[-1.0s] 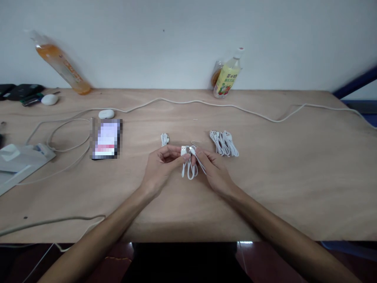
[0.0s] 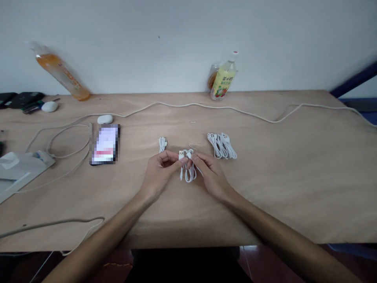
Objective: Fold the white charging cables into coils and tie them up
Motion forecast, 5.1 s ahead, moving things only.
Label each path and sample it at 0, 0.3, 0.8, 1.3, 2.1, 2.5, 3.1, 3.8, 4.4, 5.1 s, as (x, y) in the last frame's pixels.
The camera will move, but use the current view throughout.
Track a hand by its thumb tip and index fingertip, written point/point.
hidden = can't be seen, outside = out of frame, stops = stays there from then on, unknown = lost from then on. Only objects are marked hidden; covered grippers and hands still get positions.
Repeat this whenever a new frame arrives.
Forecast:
left hand: (189, 159)/(182, 162) (190, 160)/(182, 162) (189, 159)/(183, 162) (189, 159)/(183, 162) (191, 163)/(182, 159) (187, 157)/(182, 157) (186, 154)/(190, 157) (187, 154)/(191, 160) stops
right hand: (189, 152)/(190, 170) (189, 153)/(189, 170) (189, 153)/(189, 171) (189, 152)/(187, 170) (187, 155)/(187, 168) (185, 158)/(183, 165) (189, 156)/(187, 161) (187, 156)/(187, 163) stops

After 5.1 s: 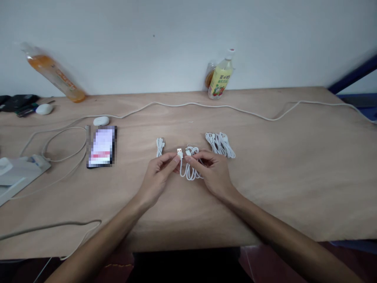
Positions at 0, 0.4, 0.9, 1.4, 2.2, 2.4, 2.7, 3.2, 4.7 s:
left hand: (184, 156)/(189, 162) (184, 157)/(189, 162) (184, 156)/(189, 162) (184, 157)/(189, 162) (184, 156)/(189, 160) (185, 157)/(186, 160) (183, 154)/(177, 161) (182, 154)/(167, 161) (189, 160)/(190, 167)
right hand: (185, 157)/(185, 165) (185, 157)/(185, 165) (184, 157)/(186, 165) (185, 157)/(186, 165) (185, 157)/(184, 164) (187, 154)/(186, 164) (192, 148)/(195, 160) (197, 151)/(198, 148) (199, 154)/(194, 150)

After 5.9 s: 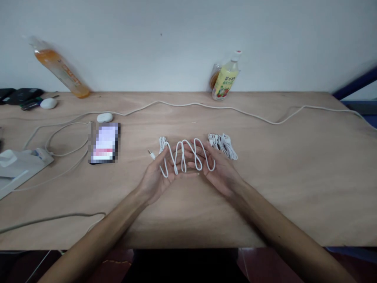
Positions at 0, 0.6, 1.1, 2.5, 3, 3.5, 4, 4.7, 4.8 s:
left hand: (170, 145)/(189, 142) (187, 155)/(191, 146) (187, 157)/(190, 154) (183, 155)/(190, 150) (182, 156)/(189, 153) (181, 155)/(187, 151) (184, 157)/(187, 152) (191, 162)/(188, 151) (192, 163)/(189, 151)
right hand: (199, 142)/(192, 142) (189, 156)/(188, 148) (191, 153)/(186, 145) (190, 152)/(187, 151) (192, 150)/(187, 152) (192, 149)/(187, 155) (190, 154)/(185, 164) (196, 144)/(185, 160) (197, 143)/(185, 159)

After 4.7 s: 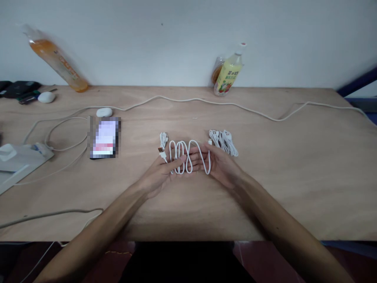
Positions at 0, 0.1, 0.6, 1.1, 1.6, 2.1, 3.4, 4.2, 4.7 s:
left hand: (192, 158)/(189, 147) (193, 159)/(189, 147) (193, 158)/(195, 149) (189, 156)/(193, 149) (188, 154)/(191, 145) (186, 152)/(189, 142) (189, 154)/(192, 146) (188, 154)/(194, 148) (187, 153)/(191, 140)
right hand: (196, 140)/(185, 156) (197, 139)/(185, 155) (191, 152)/(182, 152) (188, 154)/(181, 154) (187, 150)/(181, 155) (187, 153)/(180, 154) (186, 152)/(181, 152) (187, 150)/(183, 156) (188, 149)/(182, 153)

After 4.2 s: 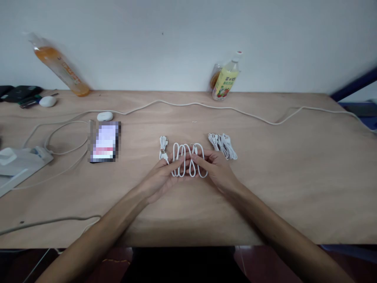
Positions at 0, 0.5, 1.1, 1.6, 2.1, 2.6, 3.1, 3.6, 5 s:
left hand: (188, 158)/(194, 152) (186, 156)/(191, 144) (186, 154)/(192, 146) (187, 155)/(192, 151) (188, 156)/(193, 151) (183, 153)/(192, 150) (185, 155)/(194, 153) (189, 157)/(193, 147) (187, 154)/(191, 147)

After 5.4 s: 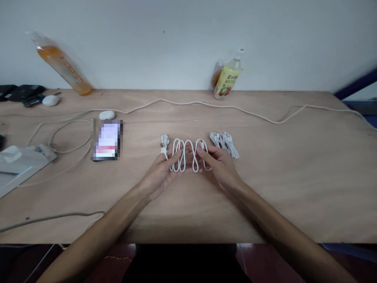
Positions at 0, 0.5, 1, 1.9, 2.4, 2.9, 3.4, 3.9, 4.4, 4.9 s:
left hand: (186, 151)/(191, 144) (187, 151)/(192, 143) (185, 150)/(192, 148) (189, 153)/(193, 151) stops
right hand: (192, 148)/(190, 156) (191, 151)/(189, 151) (190, 152)/(189, 152) (189, 154)/(186, 150) (187, 159)/(188, 151) stops

